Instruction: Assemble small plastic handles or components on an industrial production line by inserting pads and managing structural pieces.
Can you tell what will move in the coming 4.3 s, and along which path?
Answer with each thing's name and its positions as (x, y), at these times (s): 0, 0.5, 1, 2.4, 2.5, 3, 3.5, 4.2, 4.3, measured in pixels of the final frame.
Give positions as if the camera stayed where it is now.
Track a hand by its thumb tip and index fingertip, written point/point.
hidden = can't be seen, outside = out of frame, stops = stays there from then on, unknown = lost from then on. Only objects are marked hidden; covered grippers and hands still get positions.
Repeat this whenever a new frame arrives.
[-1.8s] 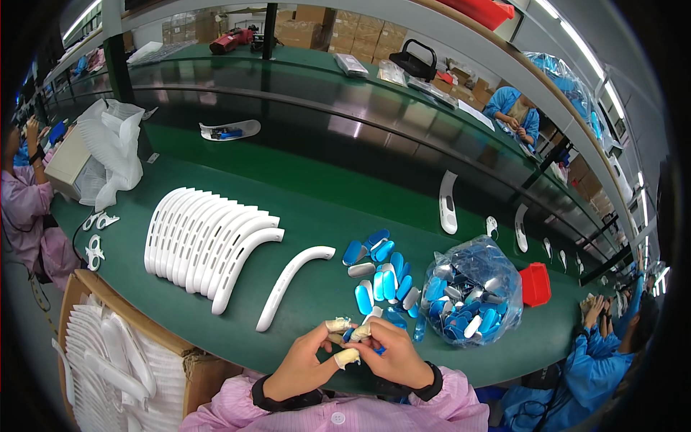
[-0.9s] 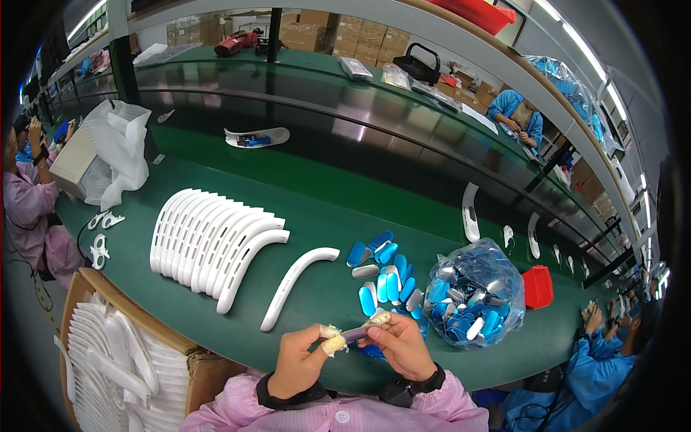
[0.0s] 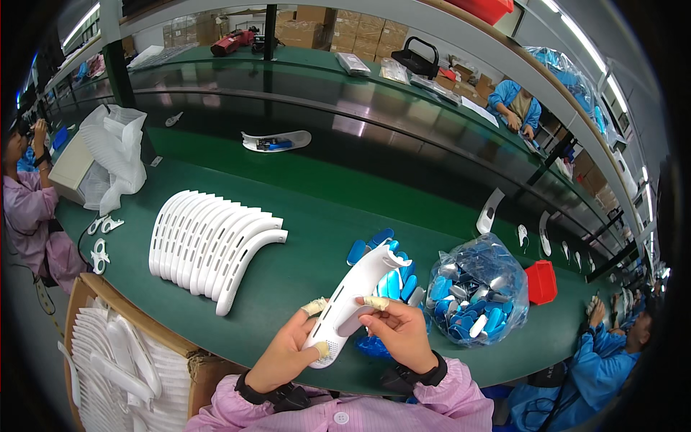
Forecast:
white curved plastic handle: (349, 301) (348, 309) (346, 301) (461, 207) stops
small oval metallic pad: hidden hidden hidden (359, 318) (359, 321) (353, 330) (347, 331) (362, 332) (385, 303)
left hand: (330, 348)/(326, 303) (341, 346)/(334, 309) (342, 338)/(330, 304) (351, 346)/(354, 308) (354, 350)/(356, 312) (347, 350)/(352, 327) (344, 340)/(340, 329) (341, 348)/(346, 347) (316, 331)/(322, 329)
right hand: (362, 322)/(357, 300) (353, 324)/(356, 300) (349, 327)/(353, 300) (357, 331)/(361, 327) (353, 337)/(358, 332) (354, 343)/(365, 340) (387, 352)/(388, 341) (374, 314)/(363, 319) (395, 294)/(379, 298)

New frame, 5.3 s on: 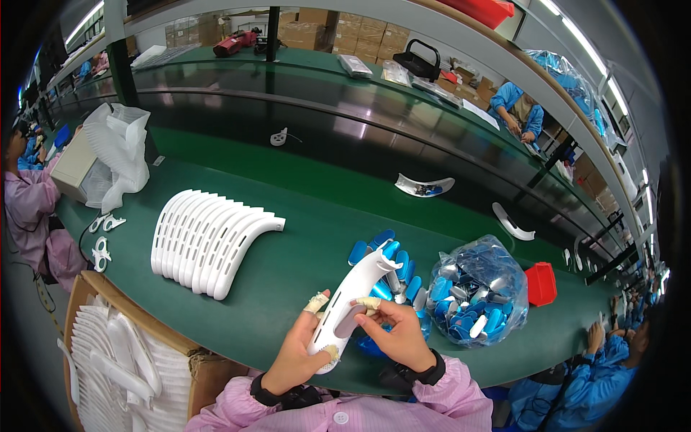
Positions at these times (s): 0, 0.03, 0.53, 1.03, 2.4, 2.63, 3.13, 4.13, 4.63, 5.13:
white curved plastic handle: (348, 301) (347, 302) (341, 297) (344, 299) (428, 200) stops
white curved plastic handle: (238, 251) (238, 251) (238, 251) (238, 251) (280, 263) (303, 281) stops
nested stack of white handles: (200, 242) (200, 242) (200, 242) (200, 242) (235, 257) (259, 271) (251, 271) stops
small oval metallic pad: (349, 321) (348, 321) (336, 311) (339, 312) hidden hidden hidden hidden hidden hidden
small oval metallic pad: hidden hidden hidden hidden hidden (385, 285) (366, 314) (362, 337) (355, 334) (371, 343)
left hand: (337, 354)/(328, 296) (337, 354)/(328, 296) (332, 329)/(321, 289) (334, 330)/(322, 290) (191, 256)/(181, 243) (208, 266)/(195, 249) (358, 347)/(357, 319) (359, 356)/(363, 336) (353, 344)/(353, 329) (364, 361)/(363, 356)
right hand: (356, 319)/(351, 302) (356, 320)/(351, 302) (345, 334)/(353, 320) (376, 325)/(386, 299) (377, 300)/(383, 290) (383, 297)/(386, 293) (362, 331)/(372, 327) (365, 345)/(370, 342) (389, 343)/(393, 336) (377, 338)/(367, 334)

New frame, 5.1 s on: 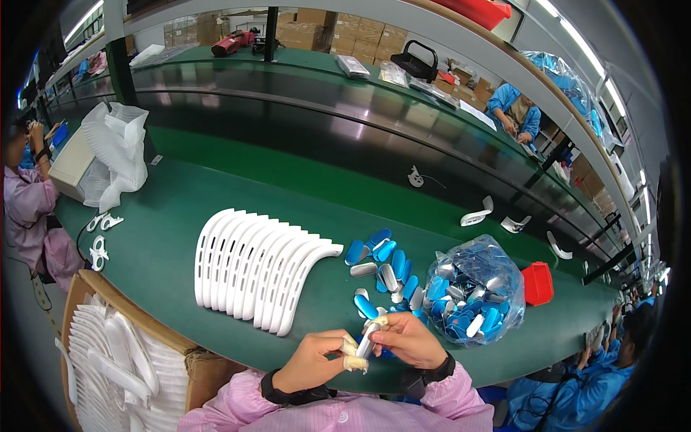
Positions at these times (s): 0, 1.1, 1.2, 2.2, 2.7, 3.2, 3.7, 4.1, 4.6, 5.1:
white curved plastic handle: (298, 281) (312, 280) (309, 277) (340, 303) (342, 306) (354, 244) (418, 197) stops
small oval metallic pad: (367, 340) (373, 316) (371, 314) (341, 320) (343, 325) (356, 249) (416, 199) stops
small oval metallic pad: hidden hidden hidden hidden hidden hidden (363, 300) (361, 305) (355, 328) (340, 324)
left hand: (360, 359)/(359, 354) (300, 313)/(300, 284) (297, 311)/(295, 281) (339, 342)/(325, 291) (344, 344)/(321, 292) (306, 313)/(301, 283) (319, 323)/(317, 298) (355, 348)/(351, 314) (357, 348)/(352, 320) (344, 338)/(344, 314)
right hand: (373, 336)/(363, 332) (380, 311)/(375, 289) (379, 310)/(375, 288) (348, 322)/(339, 303) (347, 315)/(353, 283) (370, 268)/(363, 265) (359, 310)/(371, 302) (359, 315)/(371, 318) (358, 341)/(364, 335) (411, 309)/(417, 309)

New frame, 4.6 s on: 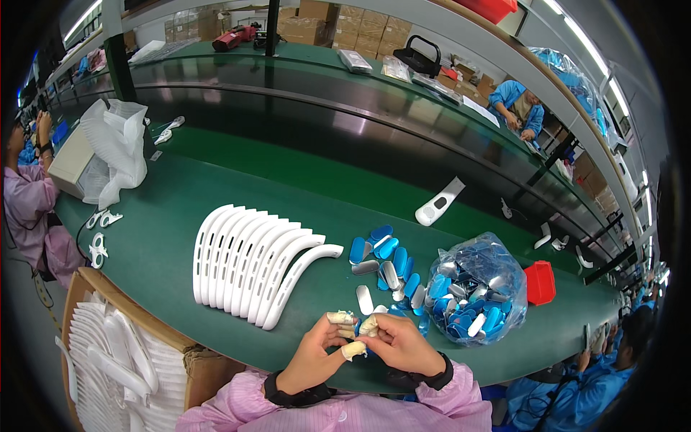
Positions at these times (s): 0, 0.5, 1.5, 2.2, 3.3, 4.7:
white curved plastic handle: (290, 278) (290, 278) (290, 278) (308, 271) (336, 301) (332, 294)
small oval metallic pad: (356, 327) (340, 323) (378, 309) (375, 303) (344, 315) (335, 311)
left hand: (359, 348)/(354, 319) (345, 337)/(346, 313) (329, 343)/(333, 337) (298, 314)/(297, 286) (325, 342)/(324, 296) (335, 329)/(322, 290)
right hand: (359, 340)/(365, 335) (414, 308)/(420, 309) (384, 300)/(373, 301) (387, 294)/(377, 290) (354, 309)/(353, 294) (340, 312)/(337, 290)

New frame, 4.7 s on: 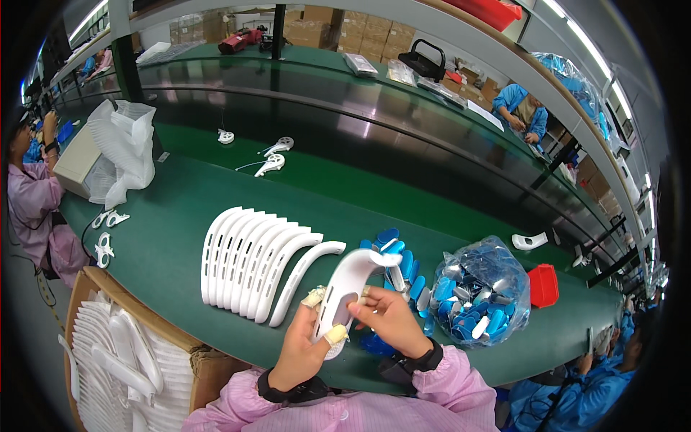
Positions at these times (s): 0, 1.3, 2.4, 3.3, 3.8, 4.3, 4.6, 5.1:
white curved plastic handle: (342, 294) (484, 210) stops
white curved plastic handle: (295, 275) (295, 275) (295, 275) (304, 271) (351, 290) (347, 300) (349, 306) (313, 274)
small oval metallic pad: (344, 311) (484, 212) stops
small oval metallic pad: hidden (361, 308) (353, 327) (380, 302) (355, 310) (347, 316) (347, 320) (316, 282)
left hand: (342, 330)/(329, 292) (343, 339)/(342, 315) (349, 339)/(345, 330) (297, 305)/(297, 277) (328, 335)/(328, 289) (344, 335)/(337, 301) (343, 338)/(333, 307) (314, 310)/(303, 278)
right hand: (346, 313)/(344, 292) (361, 309)/(372, 306) (389, 349)/(393, 337) (390, 294)/(381, 299) (368, 307)/(362, 296) (351, 317)/(359, 291) (355, 322)/(357, 297) (336, 334)/(329, 310)

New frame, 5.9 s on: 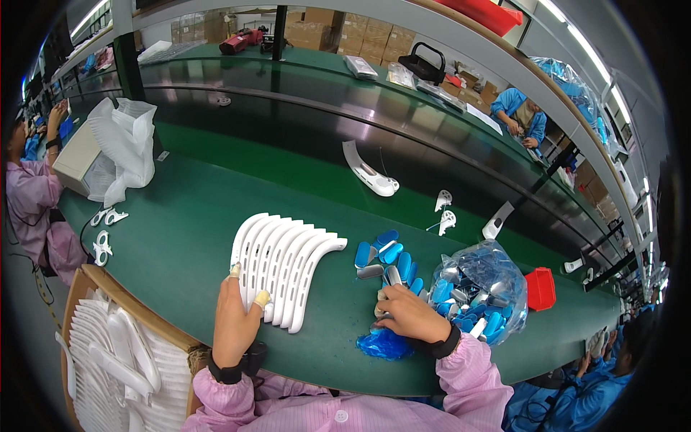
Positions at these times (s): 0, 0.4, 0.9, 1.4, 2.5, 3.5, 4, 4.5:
white curved plastic handle: (307, 275) (306, 277) (306, 277) (306, 277) (317, 268) (346, 298) stops
small oval metallic pad: (382, 302) (363, 303) (355, 320) (351, 326) (382, 305) (351, 315) (345, 318) (345, 317)
left hand: (255, 296)/(235, 269) (343, 339)/(339, 308) (354, 348)/(358, 314) (342, 337)/(346, 325) (315, 313)/(317, 280) (335, 344)/(331, 296) (339, 338)/(332, 297) (338, 333)/(325, 294)
right hand: (380, 323)/(379, 315) (372, 308)/(380, 304) (355, 337)/(369, 332) (392, 332)/(393, 328) (392, 293)/(383, 306) (361, 308)/(357, 300) (349, 317)/(352, 302) (347, 316)/(348, 291)

